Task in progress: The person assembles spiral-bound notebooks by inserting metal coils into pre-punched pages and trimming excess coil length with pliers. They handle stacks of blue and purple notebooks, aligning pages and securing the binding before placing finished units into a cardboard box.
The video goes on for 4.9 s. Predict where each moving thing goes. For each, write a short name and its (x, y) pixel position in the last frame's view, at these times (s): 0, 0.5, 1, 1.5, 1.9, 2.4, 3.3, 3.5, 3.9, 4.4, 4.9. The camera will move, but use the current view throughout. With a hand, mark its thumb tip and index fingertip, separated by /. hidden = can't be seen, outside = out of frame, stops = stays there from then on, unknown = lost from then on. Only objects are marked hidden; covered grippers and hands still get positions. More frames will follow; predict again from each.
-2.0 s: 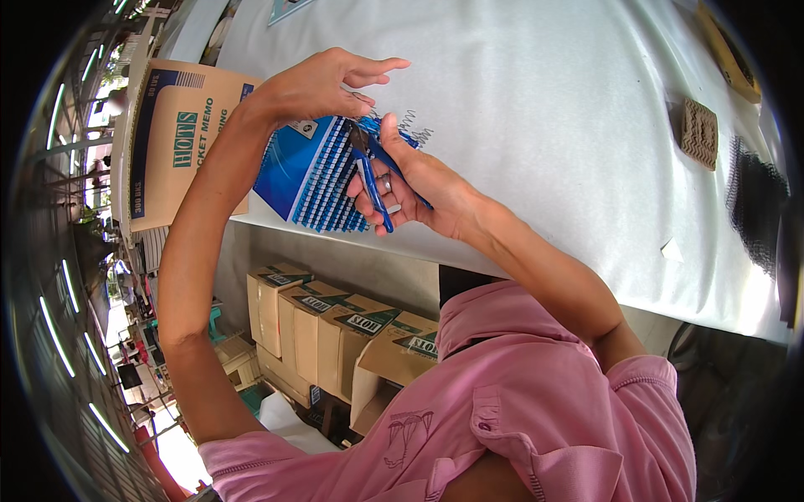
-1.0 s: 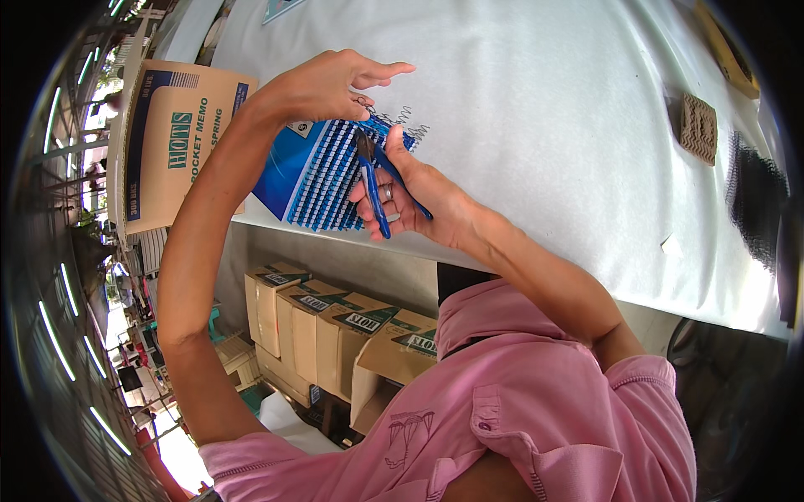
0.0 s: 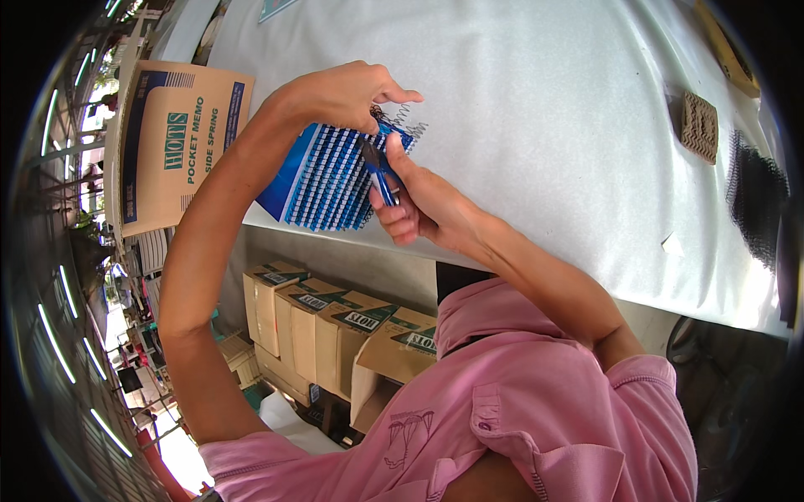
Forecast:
blue-handled cutting pliers: (381, 171) (390, 176) (396, 181) (406, 179) (414, 184) (424, 178) (435, 171) (519, 123) (563, 111) stops
black coil offcuts: hidden hidden hidden hidden hidden hidden hidden (439, 138) (428, 129) outside hidden
left hand: (369, 131)/(416, 101) (370, 126)/(413, 101) (378, 130)/(414, 103) (380, 123)/(419, 106) (395, 128)/(434, 101) (399, 129)/(442, 93) (402, 126)/(450, 94) (413, 131)/(461, 96) (413, 148)/(412, 64) (320, 235)/(264, 235) (368, 213)/(323, 208)
right hand: (400, 130)/(376, 204) (408, 137)/(383, 206) (414, 139)/(387, 208) (422, 137)/(402, 202) (426, 144)/(402, 207) (439, 141)/(409, 201) (441, 135)/(431, 192) (501, 145)/(541, 135) (433, 174)/(427, 140) (614, 0)/outside unknown

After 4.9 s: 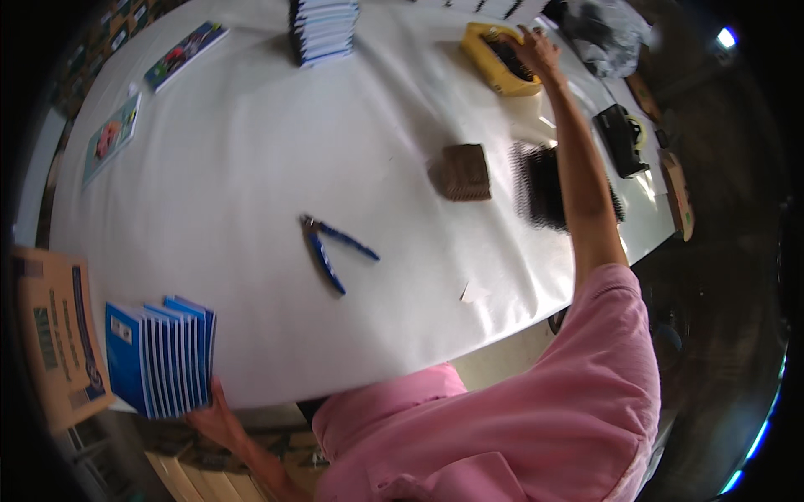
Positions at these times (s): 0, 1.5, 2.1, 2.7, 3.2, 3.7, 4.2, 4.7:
blue-handled cutting pliers: (324, 241) (140, 330) (146, 330) (147, 347) (149, 363) (148, 365) (158, 353) (171, 348)
stack of blue spiral notebooks: (161, 359) (156, 314) (155, 318) (156, 316) (155, 318) (153, 325) stops
left hand: (214, 377)/(178, 383) (147, 318)/(125, 297) (152, 321)/(125, 298) (158, 321)/(126, 296) (163, 326)/(126, 297) (166, 340)/(124, 300) (165, 342)/(122, 304) (166, 341)/(115, 311)
right hand: (497, 36)/(513, 25) (145, 278)/(126, 312) (168, 293)/(156, 293) (146, 300)/(142, 322) (154, 325)/(142, 337) (147, 329)/(141, 333) (167, 318)/(162, 317) (186, 315)/(181, 318)

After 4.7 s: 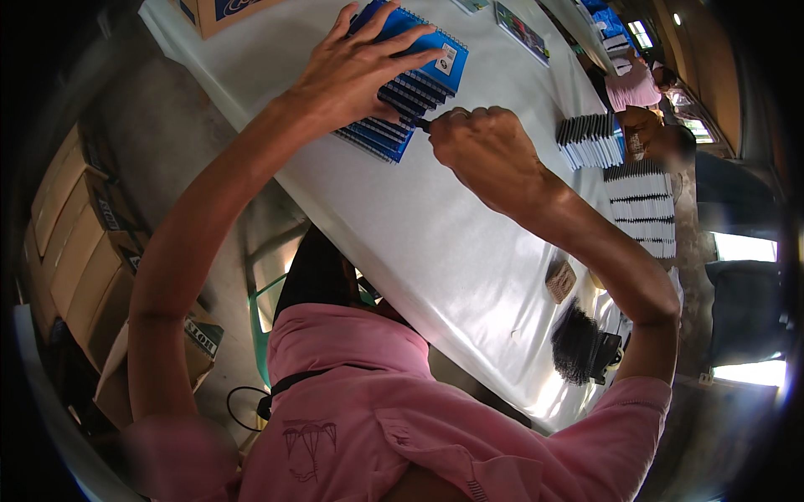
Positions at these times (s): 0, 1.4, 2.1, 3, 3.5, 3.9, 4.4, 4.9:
blue-handled cutting pliers: (427, 125) (422, 139) (422, 143) (409, 163) (491, 207) stops
stack of blue spiral notebooks: (397, 90) (396, 91) (395, 93) (395, 93) (387, 79) (379, 80) (394, 88) (363, 95)
left hand: (380, 107)/(447, 54) (382, 114)/(443, 71) (378, 118)/(444, 74) (368, 142)/(433, 87) (373, 138)/(313, 90) (375, 54)/(323, 70) (395, 32)/(385, 59) (348, 62)/(334, 67)
right hand: (465, 141)/(453, 134) (445, 149)/(428, 143) (433, 156)/(420, 143) (442, 178)/(435, 172) (489, 134)/(498, 110) (382, 9)/(378, 39) (464, 45)/(402, 68) (445, 51)/(378, 73)

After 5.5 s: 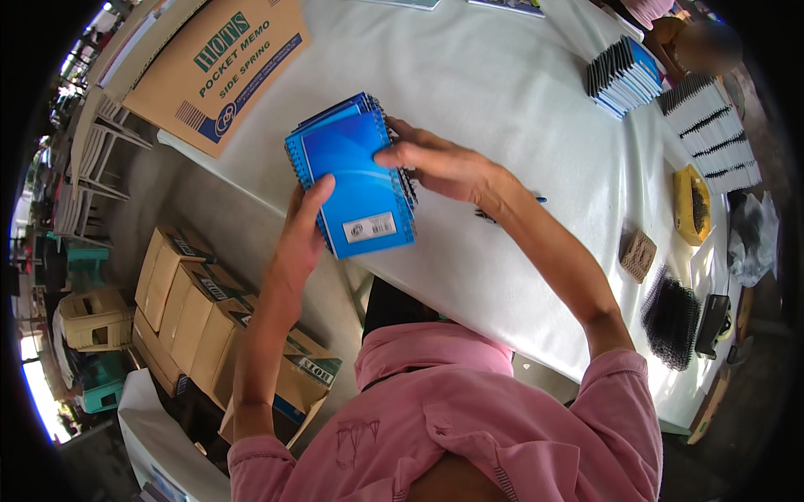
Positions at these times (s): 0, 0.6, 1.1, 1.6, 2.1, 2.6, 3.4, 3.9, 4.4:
stack of blue spiral notebooks: (352, 177) (413, 179) (413, 174) (407, 174) (403, 174) (401, 177) (408, 175) (412, 193) (412, 188)
left hand: (326, 177)/(334, 164) (370, 242)/(334, 141) (356, 123)/(382, 95) (358, 138)/(377, 95) (360, 164)/(369, 100) (369, 184)/(371, 109) (369, 211)/(358, 123) (369, 227)/(356, 132) (383, 244)/(355, 130)
right hand: (379, 165)/(376, 123) (443, 258)/(453, 130) (450, 261)/(458, 134) (452, 262)/(459, 136) (450, 255)/(462, 133) (454, 262)/(464, 129) (447, 249)/(457, 128) (446, 243)/(454, 123) (441, 240)/(451, 120)

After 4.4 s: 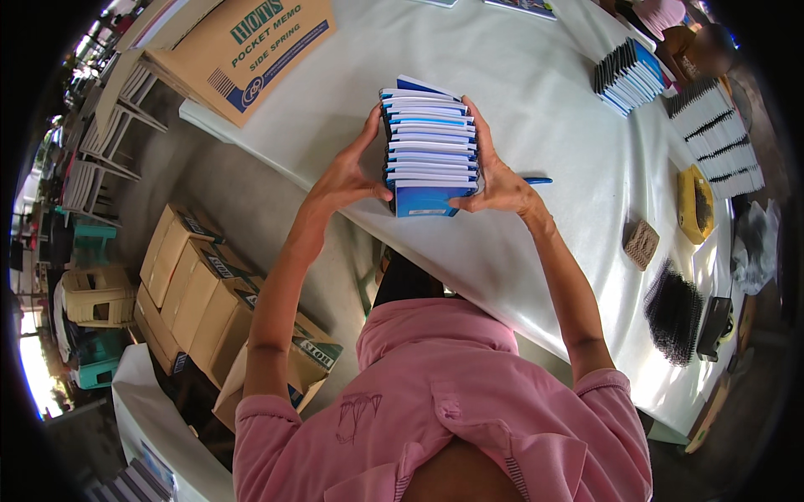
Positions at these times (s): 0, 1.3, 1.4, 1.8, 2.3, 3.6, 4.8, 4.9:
stack of blue spiral notebooks: (430, 147) (620, 115) stops
single blue spiral notebook: hidden (622, 133) (630, 136) (656, 69) (638, 77) (634, 40) stops
stack of purple notebooks: hidden hidden hidden hidden hidden outside (176, 21) (178, 19)
left hand: (398, 207)/(379, 104) (623, 87)/(604, 95) (619, 85)/(597, 90) (618, 24)/(602, 36) (633, 54)/(616, 40) unknown
right hand: (453, 207)/(466, 98) (641, 121)/(645, 137) (650, 124)/(653, 137) (665, 55)/(663, 54) (665, 58)/(651, 71) outside outside/(186, 0) outside/(190, 0)

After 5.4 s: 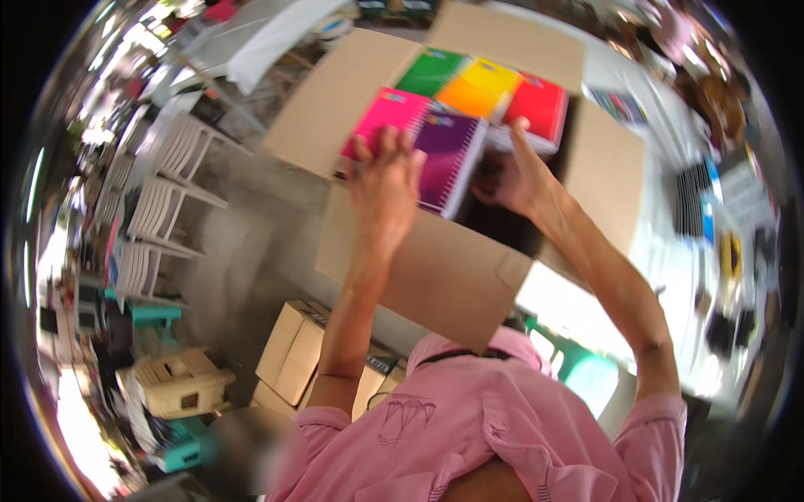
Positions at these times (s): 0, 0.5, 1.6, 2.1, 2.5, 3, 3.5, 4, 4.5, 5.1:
stack of purple notebooks: (446, 161) (446, 161) (448, 162) (440, 156) (535, 172) (693, 235) (660, 255) (659, 266) (682, 227) hidden
left hand: (417, 155)/(400, 133) (401, 149)/(393, 132) (404, 151)/(393, 132) (385, 144)/(376, 125) (383, 150)/(372, 125) (356, 154)/(361, 126) (331, 166)/(324, 144) (323, 179)/(314, 159) (378, 155)/(372, 124) (397, 157)/(395, 124)
right hand: (517, 112)/(467, 147) (495, 124)/(482, 153) (438, 124)/(436, 134) (438, 138)/(438, 140) (578, 124)/(537, 118) (730, 235)/(715, 221) (668, 253)/(641, 246) (670, 268)/(642, 249) (681, 183)/(626, 137) (439, 170)/(445, 180)

